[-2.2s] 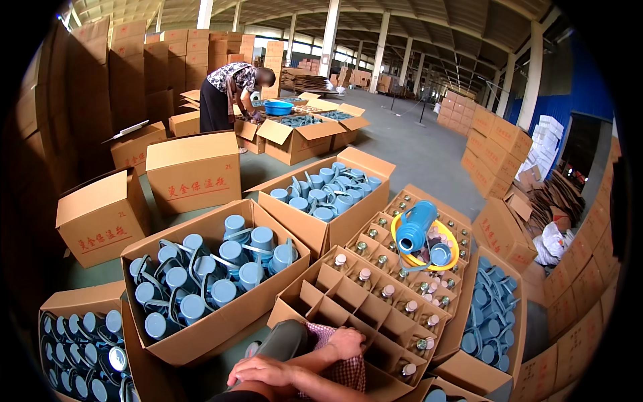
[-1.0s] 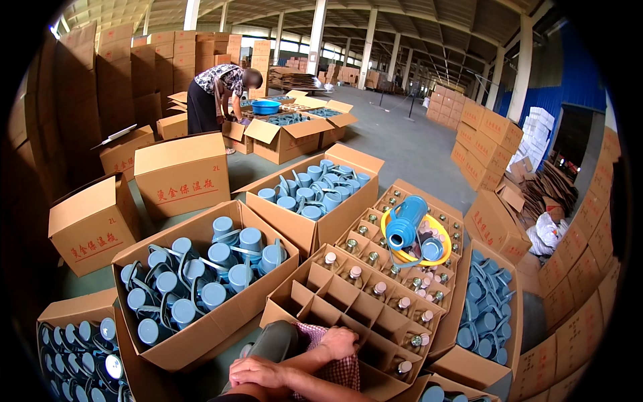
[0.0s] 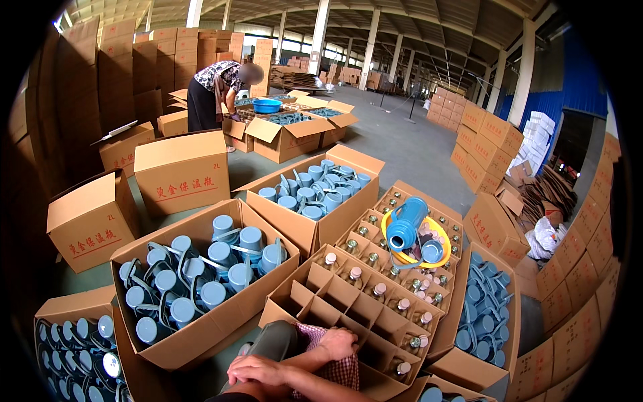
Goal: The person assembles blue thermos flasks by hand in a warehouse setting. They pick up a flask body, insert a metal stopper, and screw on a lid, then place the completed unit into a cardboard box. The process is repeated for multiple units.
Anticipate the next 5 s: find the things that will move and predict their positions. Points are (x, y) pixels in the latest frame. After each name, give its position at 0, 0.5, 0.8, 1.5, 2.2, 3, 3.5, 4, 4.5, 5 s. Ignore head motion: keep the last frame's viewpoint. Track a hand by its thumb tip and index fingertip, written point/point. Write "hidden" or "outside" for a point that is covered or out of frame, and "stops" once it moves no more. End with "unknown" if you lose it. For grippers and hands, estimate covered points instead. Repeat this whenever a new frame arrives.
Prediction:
blue thermos body: (407, 223) (407, 223) (407, 223) (407, 223) (354, 294) (303, 282) (306, 312) (334, 341) (289, 334) (278, 324)
grey-blue thermos cup lid: (432, 251) (432, 251) (432, 251) (432, 251) (432, 251) (390, 256) (299, 390) outside hidden hidden
grey screw-on thermos base: (417, 203) (417, 203) (417, 203) (417, 203) (370, 273) (300, 237) (311, 247) (363, 276) (302, 288) (281, 284)
left hand: (356, 346)/(351, 343) (350, 348)/(346, 342) (352, 348)/(351, 340) (353, 348)/(354, 341) (331, 286)/(334, 290) (301, 289)/(306, 279) (275, 321)/(282, 301) (302, 345)/(317, 318) (279, 269)/(286, 262) (279, 292)/(294, 292)
right hand: (234, 373)/(234, 382) (224, 372)/(231, 379) (223, 369)/(228, 373) (418, 250)/(428, 242) (362, 300)/(366, 293) (402, 273)/(399, 271) (320, 394)/(316, 392) (414, 285)/(417, 263) (293, 279)/(287, 270) (271, 274)/(269, 267)

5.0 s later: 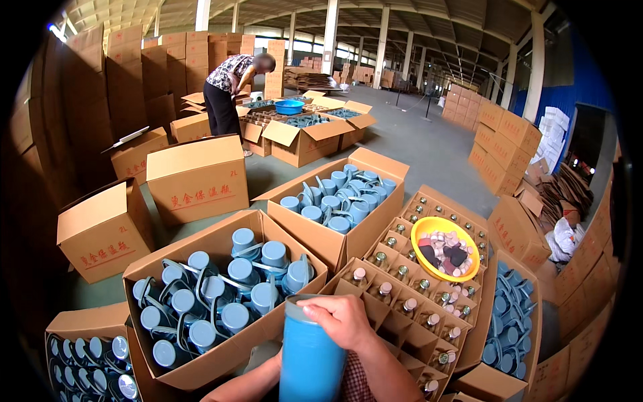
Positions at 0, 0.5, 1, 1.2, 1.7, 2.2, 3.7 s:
blue thermos body: (312, 360) (319, 351) (328, 332) (328, 332) (328, 332) (328, 332) (334, 356)
grey screw-on thermos base: (309, 307) (303, 308) (303, 270) (335, 294) (343, 273) (291, 237) (344, 314)
silver glass liner with stopper: (407, 308) (407, 308) (407, 308) (410, 306) (415, 298) (353, 242) hidden
left hand: (311, 321)/(326, 319) (279, 305)/(282, 287) (324, 257)/(317, 259) (342, 303)/(336, 280) (332, 270)/(346, 280) (329, 226)/(348, 225) (318, 312)/(335, 299)
right hand: (307, 313)/(304, 303) (352, 304)/(323, 287) (373, 288)/(372, 285) (405, 305)/(411, 298) (427, 297)/(431, 269) (372, 297)/(356, 266) (397, 312)/(375, 300)

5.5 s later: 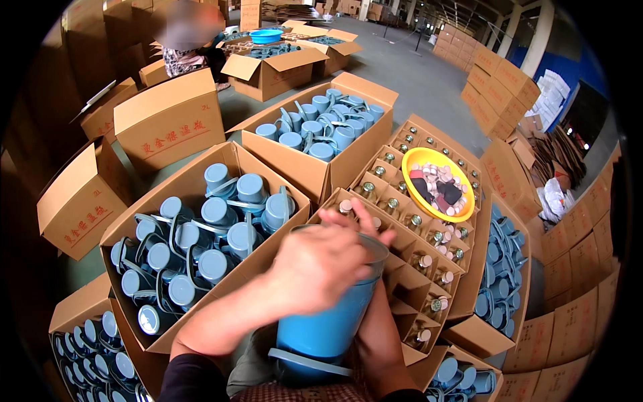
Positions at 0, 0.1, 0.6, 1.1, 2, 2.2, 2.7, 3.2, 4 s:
blue thermos body: (321, 322) (320, 311) (324, 325) (327, 329) (346, 335) (353, 325) (310, 303) (294, 289) (321, 163)
grey-blue thermos cup lid: hidden hidden hidden hidden hidden hidden (293, 389) (341, 363) (361, 199)
grey screw-on thermos base: (352, 251) (333, 253) (362, 260) (372, 260) (368, 315) (396, 279) (296, 237) (231, 237) (258, 127)
left hand: (357, 272)/(353, 260) (312, 257)/(306, 246) (362, 280)/(345, 260) (370, 283)/(360, 263) (353, 275)/(374, 287) (335, 308)/(337, 307) (260, 301)/(267, 294) (245, 292)/(263, 293) (228, 197)/(223, 198)
right hand: (399, 234)/(347, 204) (421, 248)/(375, 209) (416, 230)/(360, 203) (410, 232)/(345, 215) (370, 312)/(365, 297) (390, 276)/(395, 275) (371, 292)/(367, 264) (360, 378)/(368, 372) (396, 192)/(400, 196)

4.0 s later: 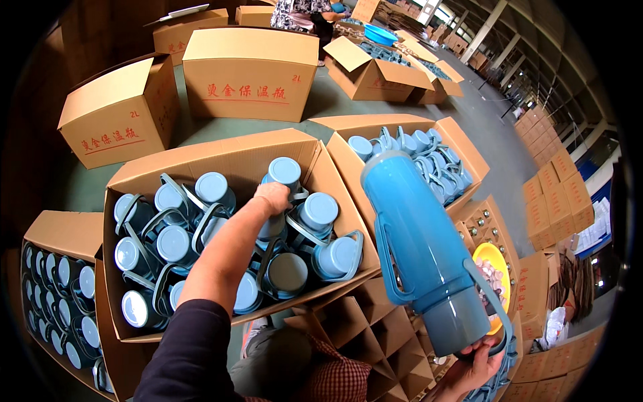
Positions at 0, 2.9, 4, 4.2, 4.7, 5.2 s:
blue thermos body: hidden outside outside hidden outside (365, 396)
grey screw-on thermos base: hidden hidden hidden hidden (494, 362) (433, 332)
right hand: (492, 343)/(488, 339) outside outside unknown

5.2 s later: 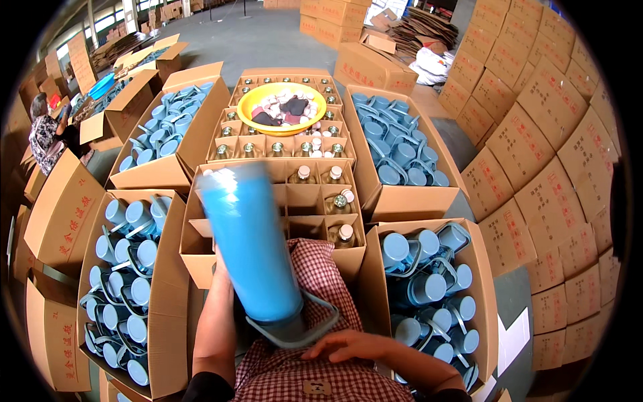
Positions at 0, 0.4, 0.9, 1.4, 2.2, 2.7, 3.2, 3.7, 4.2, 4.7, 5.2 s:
blue thermos body: (251, 251) (293, 262) (271, 238) (271, 240) (271, 240) (271, 240) (271, 240) (275, 246) (270, 248) (273, 255) (253, 263)
grey screw-on thermos base: (231, 173) (289, 199) (269, 198) (255, 169) (202, 124) (172, 191) (224, 148) (241, 153) (286, 196) (268, 199) (245, 205)
silver glass liner with stopper: (342, 235) (341, 235) (341, 234) (341, 234) (262, 106) (269, 186) (256, 203) (270, 202) hidden hidden hidden
left hand: (239, 228)/(252, 228) (278, 239)/(285, 247) (230, 206)/(243, 192) (224, 155)/(240, 150) (249, 113)/(273, 109) (213, 168)/(239, 174) (191, 146)/(192, 137) (210, 173)/(227, 154) (267, 229)/(271, 199) (277, 257)/(267, 217) (252, 239)/(236, 212)
right hand: (329, 359)/(313, 356) (288, 201)/(287, 179) (293, 176)/(276, 166) (343, 242)/(338, 229) (296, 171)/(271, 119) (323, 192)/(281, 162) (244, 211)/(285, 190) (299, 195)/(289, 183) (349, 175)/(318, 184) (296, 221)/(306, 198) (261, 189)/(276, 198)

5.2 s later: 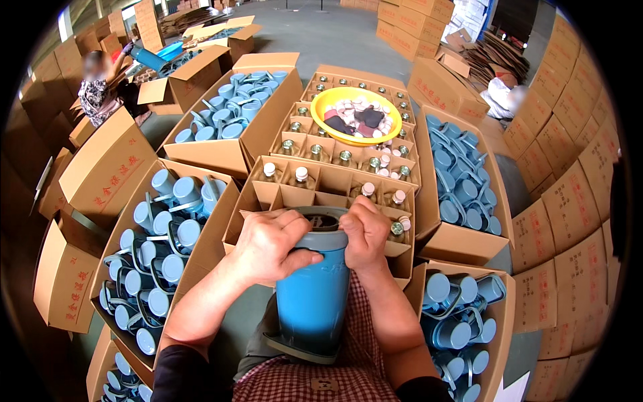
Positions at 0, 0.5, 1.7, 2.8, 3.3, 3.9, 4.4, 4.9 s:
blue thermos body: (311, 291) (299, 293) (322, 291) (328, 318) (334, 353) (372, 307) (308, 290) (470, 354)
grey screw-on thermos base: (315, 226) (309, 220) (344, 236) (362, 251) (357, 313) (406, 244) (267, 223) (446, 279)
left hand: (314, 262)/(304, 231) (323, 256)/(313, 223) (309, 199)/(328, 201) (295, 216)/(330, 213) (359, 260)/(374, 266) (342, 298)/(342, 276) (268, 278)/(278, 270) (368, 300)/(380, 300)
right hand: (338, 215)/(348, 225) (356, 193)/(334, 212) (388, 238)/(354, 234) (426, 256)/(384, 253) (365, 309)/(376, 288) (445, 236)/(446, 236) (354, 386)/(366, 376) outside

